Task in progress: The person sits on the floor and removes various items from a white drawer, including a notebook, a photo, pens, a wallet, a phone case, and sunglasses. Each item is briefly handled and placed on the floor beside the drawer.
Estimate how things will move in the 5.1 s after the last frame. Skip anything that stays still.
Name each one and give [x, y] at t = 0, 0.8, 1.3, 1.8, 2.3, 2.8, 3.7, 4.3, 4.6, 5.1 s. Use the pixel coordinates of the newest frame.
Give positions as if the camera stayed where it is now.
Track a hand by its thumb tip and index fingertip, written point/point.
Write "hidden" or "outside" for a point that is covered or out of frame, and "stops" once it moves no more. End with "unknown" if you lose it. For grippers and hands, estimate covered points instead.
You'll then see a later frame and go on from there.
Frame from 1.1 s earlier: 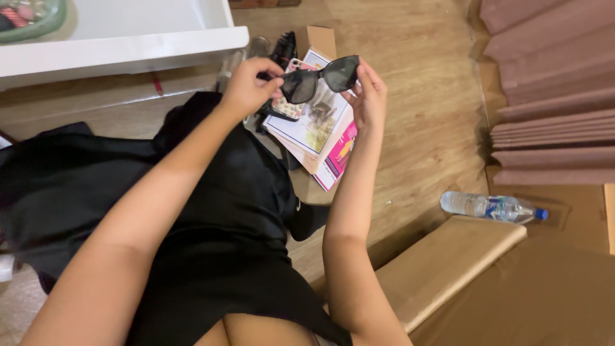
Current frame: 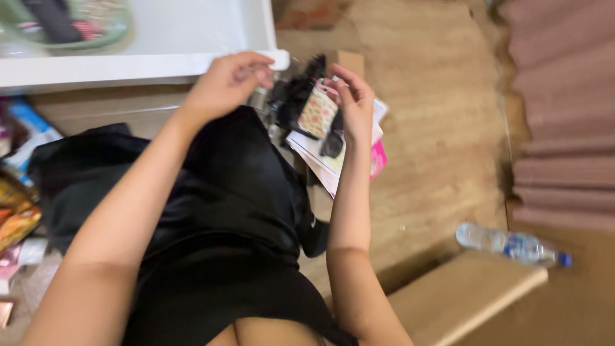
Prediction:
dark remote control: [53, 19] outside outside outside [12, 13] stops
left hand: [262, 75]/[270, 65] outside outside outside outside outside outside outside outside outside
right hand: [338, 82]/[334, 68] outside outside outside outside outside outside outside outside outside

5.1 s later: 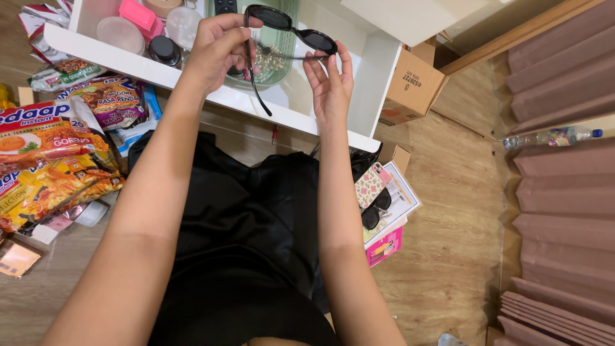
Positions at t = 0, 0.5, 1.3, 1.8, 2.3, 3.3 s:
black oval sunglasses: [293, 30] [290, 27] [296, 19] [293, 17] [290, 21] [283, 39]
left hand: [246, 32]/[259, 25] [241, 28]/[254, 21] [242, 23]/[248, 5] [249, 31]/[244, 3] [247, 29]/[242, 3] [241, 22]/outside
right hand: [333, 58]/[335, 43] [333, 58]/[336, 43] [332, 58]/[338, 39] [327, 60]/[335, 38] [324, 59]/[331, 40] [327, 58]/[323, 44]

